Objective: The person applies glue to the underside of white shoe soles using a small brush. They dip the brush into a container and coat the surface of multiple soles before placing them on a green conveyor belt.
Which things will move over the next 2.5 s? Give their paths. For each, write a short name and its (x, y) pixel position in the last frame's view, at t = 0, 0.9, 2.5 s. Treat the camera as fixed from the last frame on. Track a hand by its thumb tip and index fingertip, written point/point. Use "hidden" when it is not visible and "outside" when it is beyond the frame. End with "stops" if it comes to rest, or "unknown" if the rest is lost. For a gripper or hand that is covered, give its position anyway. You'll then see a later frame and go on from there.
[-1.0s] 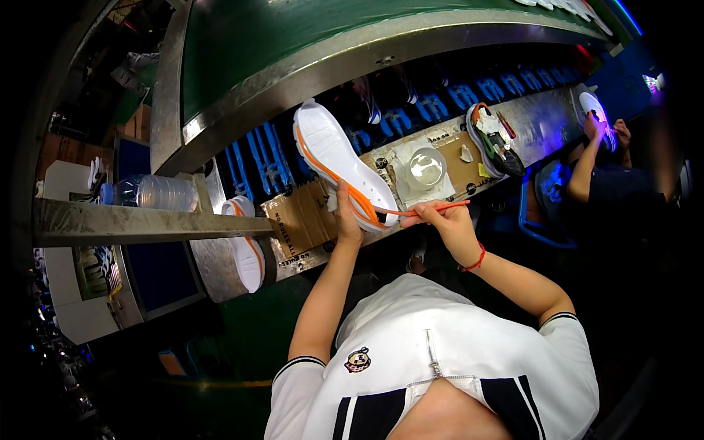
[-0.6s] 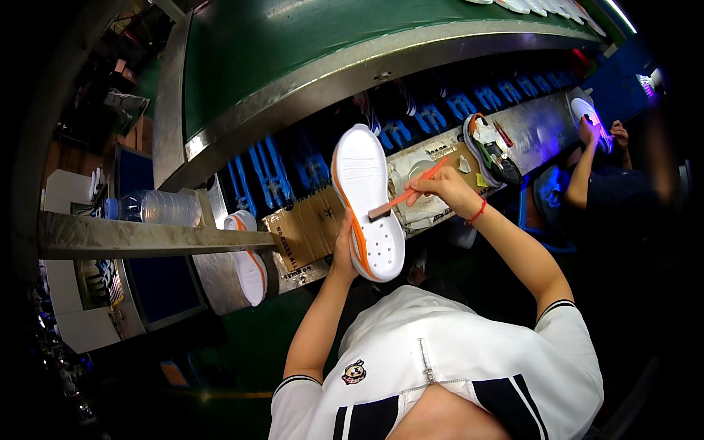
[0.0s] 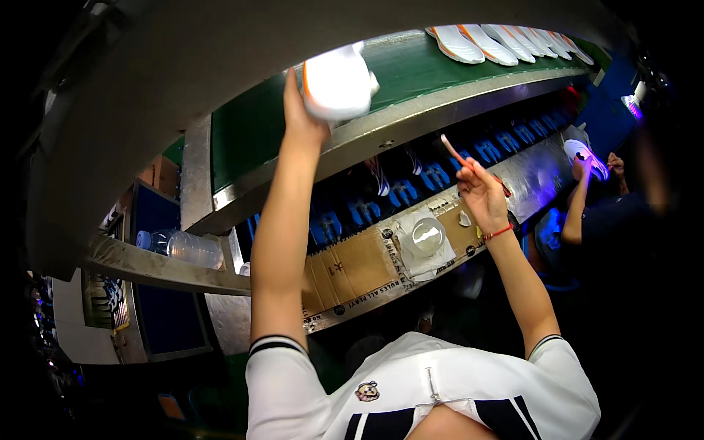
white shoe sole with orange trim: (264, 306) (266, 310) (370, 260)
small red-handled glue brush: (472, 168) (422, 276) (450, 253)
left hand: (284, 82)/(334, 70) (275, 308)/(261, 309) (342, 247)/(352, 242)
right hand: (473, 168)/(463, 163) (433, 269)/(425, 270) (457, 248)/(449, 248)

